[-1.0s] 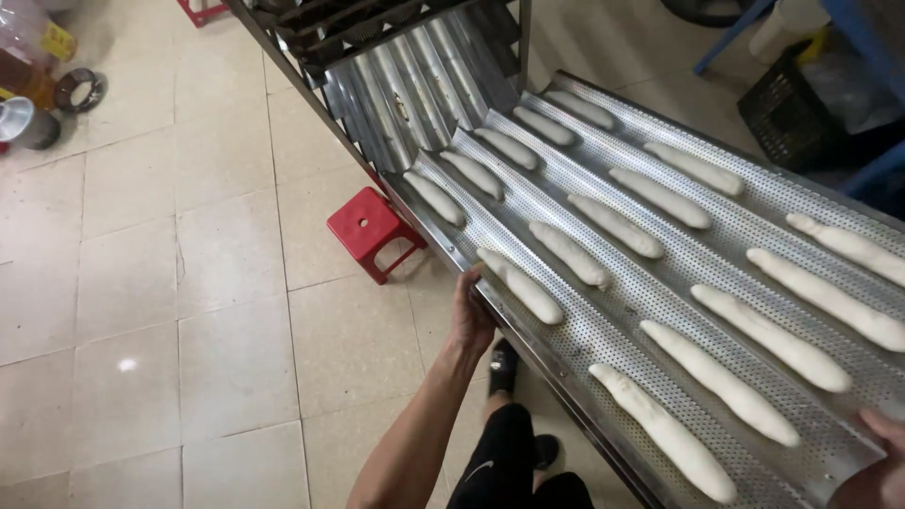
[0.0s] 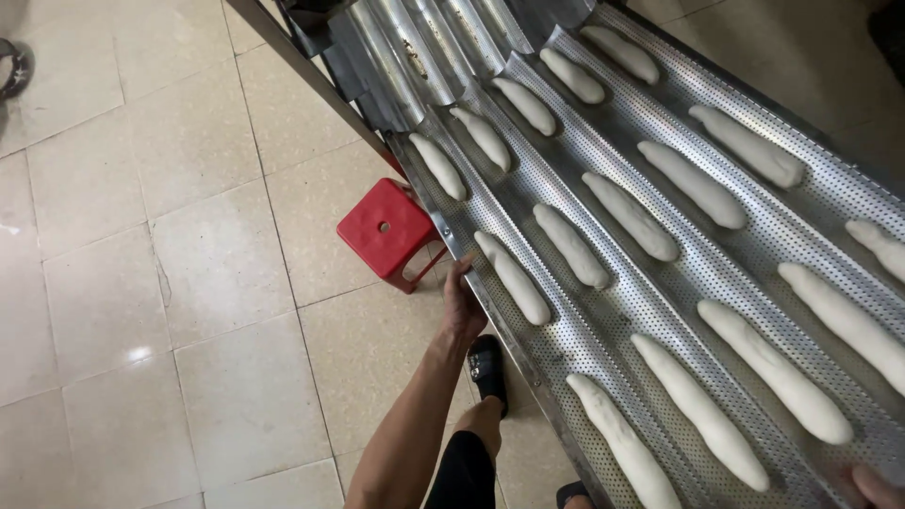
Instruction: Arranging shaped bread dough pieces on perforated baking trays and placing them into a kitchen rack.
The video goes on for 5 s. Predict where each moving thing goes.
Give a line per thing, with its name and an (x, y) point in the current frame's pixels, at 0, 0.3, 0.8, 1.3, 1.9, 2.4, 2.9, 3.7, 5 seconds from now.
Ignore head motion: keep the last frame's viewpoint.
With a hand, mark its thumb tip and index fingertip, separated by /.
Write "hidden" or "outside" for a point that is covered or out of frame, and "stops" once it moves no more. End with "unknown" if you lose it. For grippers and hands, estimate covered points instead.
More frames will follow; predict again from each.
perforated baking tray with long dough pieces: (636, 240) (562, 170) (355, 33) outside (168, 43) (168, 43) (168, 43) hidden hidden
left hand: (461, 260)/(486, 251) (406, 220)/(431, 215) (276, 172)/(286, 170) (94, 30)/(37, 13) (92, 92)/(60, 100) (345, 40)/(331, 31) outside outside outside

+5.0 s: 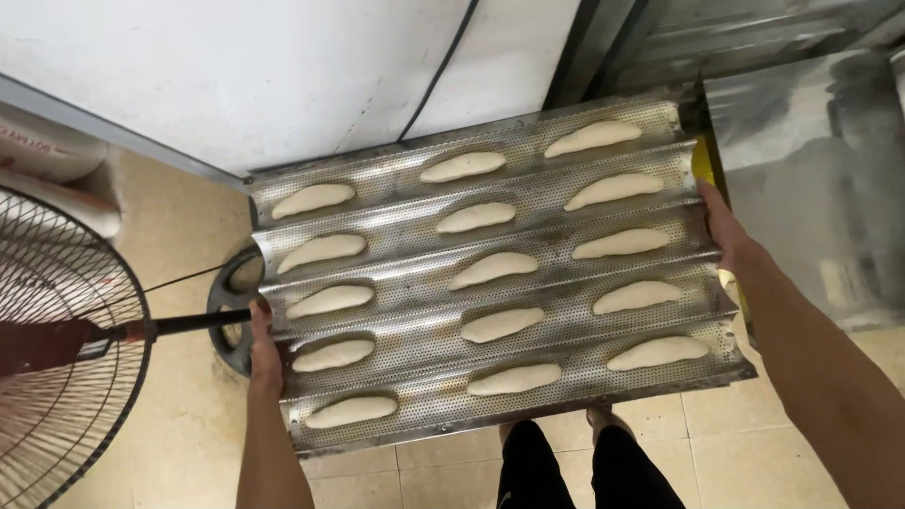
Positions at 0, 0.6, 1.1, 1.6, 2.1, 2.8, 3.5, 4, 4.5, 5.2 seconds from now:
stack of perforated trays with short dough pieces: (495, 276) (530, 314) (868, 411) outside outside outside outside hidden hidden hidden
stack of perforated trays with short dough pieces: hidden hidden hidden hidden hidden hidden hidden (418, 164) (418, 164) (342, 203)
left hand: (251, 308)/(271, 300) (263, 338)/(282, 326) (443, 137)/(455, 146) outside outside outside outside outside (387, 326)/(409, 305) (202, 258)/(216, 259)
right hand: (702, 180)/(667, 201) (781, 213)/(738, 235) outside outside unknown

